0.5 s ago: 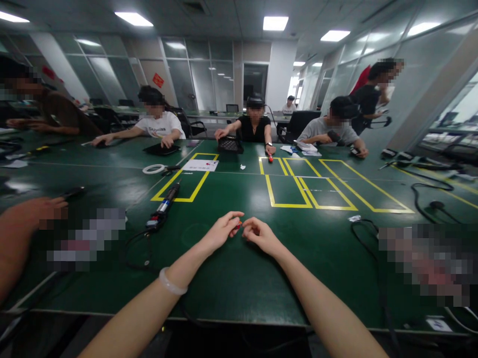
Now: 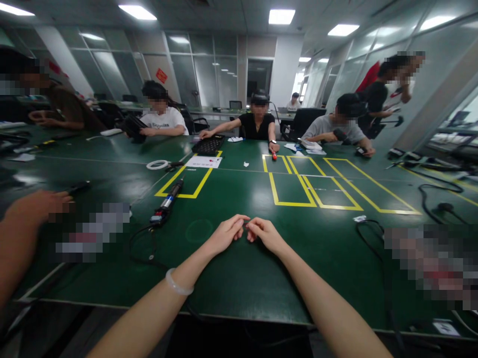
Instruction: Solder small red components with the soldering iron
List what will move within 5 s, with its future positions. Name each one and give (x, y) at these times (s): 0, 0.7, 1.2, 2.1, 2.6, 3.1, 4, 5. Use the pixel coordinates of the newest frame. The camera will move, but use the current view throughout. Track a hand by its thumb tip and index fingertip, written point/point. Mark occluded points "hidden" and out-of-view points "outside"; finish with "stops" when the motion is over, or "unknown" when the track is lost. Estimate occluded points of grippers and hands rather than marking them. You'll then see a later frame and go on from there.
black and blue corded soldering tool: (167, 203) (167, 203) (167, 203) (174, 203) (176, 203) (228, 213) (236, 213) (236, 214)
right hand: (248, 225)/(247, 230) (248, 228)/(249, 224) (249, 228)/(249, 225) (249, 229)/(249, 226) stops

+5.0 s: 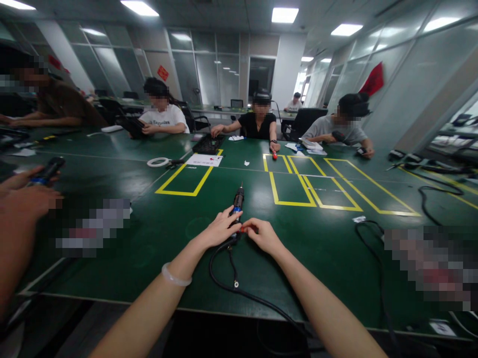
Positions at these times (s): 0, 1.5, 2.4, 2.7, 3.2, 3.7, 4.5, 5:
black and blue corded soldering tool: (237, 212) (165, 197) stops
left hand: (240, 226)/(243, 214) (171, 208)/(166, 200) (244, 217)/(248, 213) (241, 218)/(247, 217) (245, 225)/(245, 224) (245, 227)/(246, 226) (243, 229)/(245, 227) (244, 230)/(246, 227)
right hand: (249, 231)/(242, 229) (250, 230)/(246, 230) (246, 231)/(243, 222) (243, 228)/(244, 229) (250, 220)/(248, 223) (248, 228)/(249, 224) stops

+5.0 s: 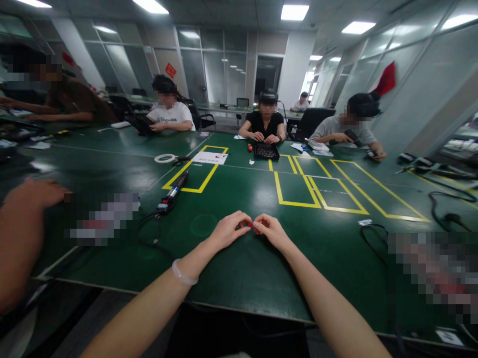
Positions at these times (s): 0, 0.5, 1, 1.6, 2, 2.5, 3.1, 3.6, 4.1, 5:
black and blue corded soldering tool: (173, 193) (173, 193) (173, 193) (173, 193) (173, 193) (173, 193) (173, 193) (180, 187) (200, 195) (245, 213)
left hand: (249, 228)/(252, 224) (249, 228)/(252, 226) (251, 227)/(251, 231) (252, 231)/(252, 220) (249, 224)/(251, 223) (250, 226)/(251, 224) (250, 225)/(252, 224) (192, 186)/(184, 184) unknown
right hand: (254, 224)/(255, 226) (253, 227)/(254, 223) (255, 227)/(252, 223) (254, 226)/(256, 223) (253, 228)/(254, 222) (254, 226)/(254, 222) (255, 228)/(254, 225) (256, 230)/(255, 226) (256, 231)/(255, 228) (257, 237)/(256, 232)

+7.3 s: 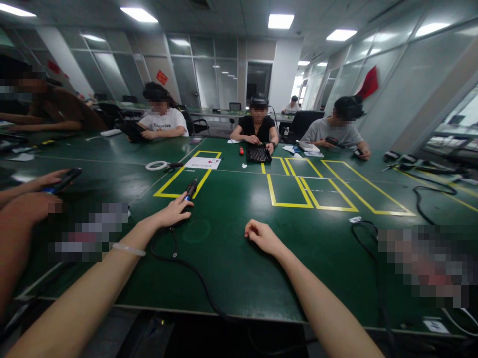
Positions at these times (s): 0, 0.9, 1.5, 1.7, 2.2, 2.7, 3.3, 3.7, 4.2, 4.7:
left hand: (191, 215)/(194, 206) (184, 206)/(180, 207) (244, 221)/(247, 215) (242, 222)/(246, 217) (240, 232)/(243, 227) (241, 227)/(242, 225) (242, 230)/(243, 225) (240, 226)/(243, 224) stops
right hand: (252, 234)/(247, 234) (250, 234)/(245, 236) (244, 233)/(243, 226) (241, 233)/(242, 231) (244, 225)/(246, 229) (244, 229)/(246, 224) (245, 226)/(245, 226) (245, 228)/(245, 224) (246, 224)/(245, 228) (244, 232)/(244, 226)

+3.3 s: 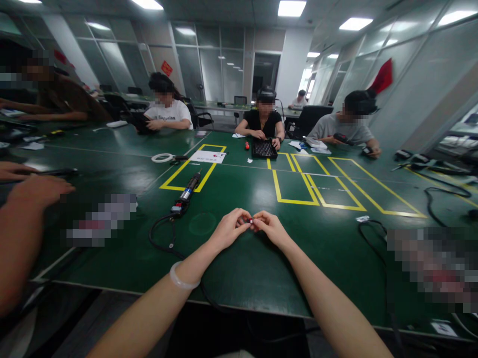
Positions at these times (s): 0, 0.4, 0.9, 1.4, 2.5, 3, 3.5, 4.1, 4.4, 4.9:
black and blue corded soldering tool: (186, 194) (186, 194) (186, 194) (186, 194) (186, 194) (189, 195) (190, 195) (232, 211) (244, 215) (246, 215)
small red component: (251, 221) (250, 218) (252, 221) (249, 221) (259, 219) (258, 222) (257, 222) (253, 228) (253, 234) (251, 234)
left hand: (250, 225)/(251, 220) (248, 220)/(250, 218) (249, 223)/(252, 219) (249, 221)/(248, 221) (230, 195)/(229, 190) (194, 191)/(186, 192) (197, 193)/(189, 196) (239, 211)/(231, 213) (251, 215)/(242, 218) (251, 216)/(256, 216)
right hand: (253, 221)/(253, 221) (253, 223)/(253, 218) (254, 219)/(253, 222) (252, 227)/(252, 221) (261, 222)/(262, 220) (259, 225)/(260, 223) (258, 226)/(258, 224) (255, 233)/(257, 229) (256, 238)/(258, 233) (253, 239)/(255, 233)

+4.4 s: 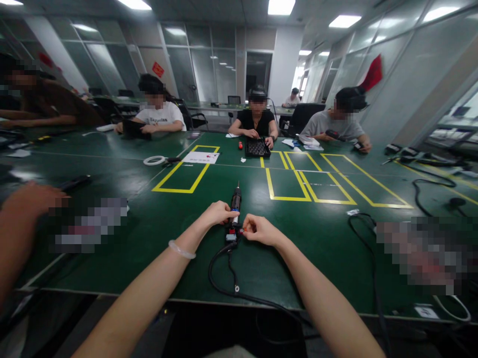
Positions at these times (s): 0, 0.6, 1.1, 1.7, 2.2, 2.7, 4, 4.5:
black and blue corded soldering tool: (234, 214) (235, 214) (235, 213) (232, 212) (195, 202) (174, 193) stops
small red component: (241, 232) (239, 232) hidden hidden hidden hidden (243, 220) (242, 218)
left hand: (240, 214)/(232, 217) (240, 214)/(246, 214) (242, 229)/(243, 230) (239, 233)/(237, 228) (204, 213)/(202, 211) (180, 201)/(178, 191) (245, 216)/(248, 211) (244, 223)/(245, 215)
right hand: (245, 236)/(246, 231) (242, 236)/(243, 230) (250, 233)/(247, 230) (252, 230)/(247, 229) (251, 230)/(246, 230) (251, 230)/(246, 230) (243, 226)/(243, 221) (246, 217)/(246, 220)

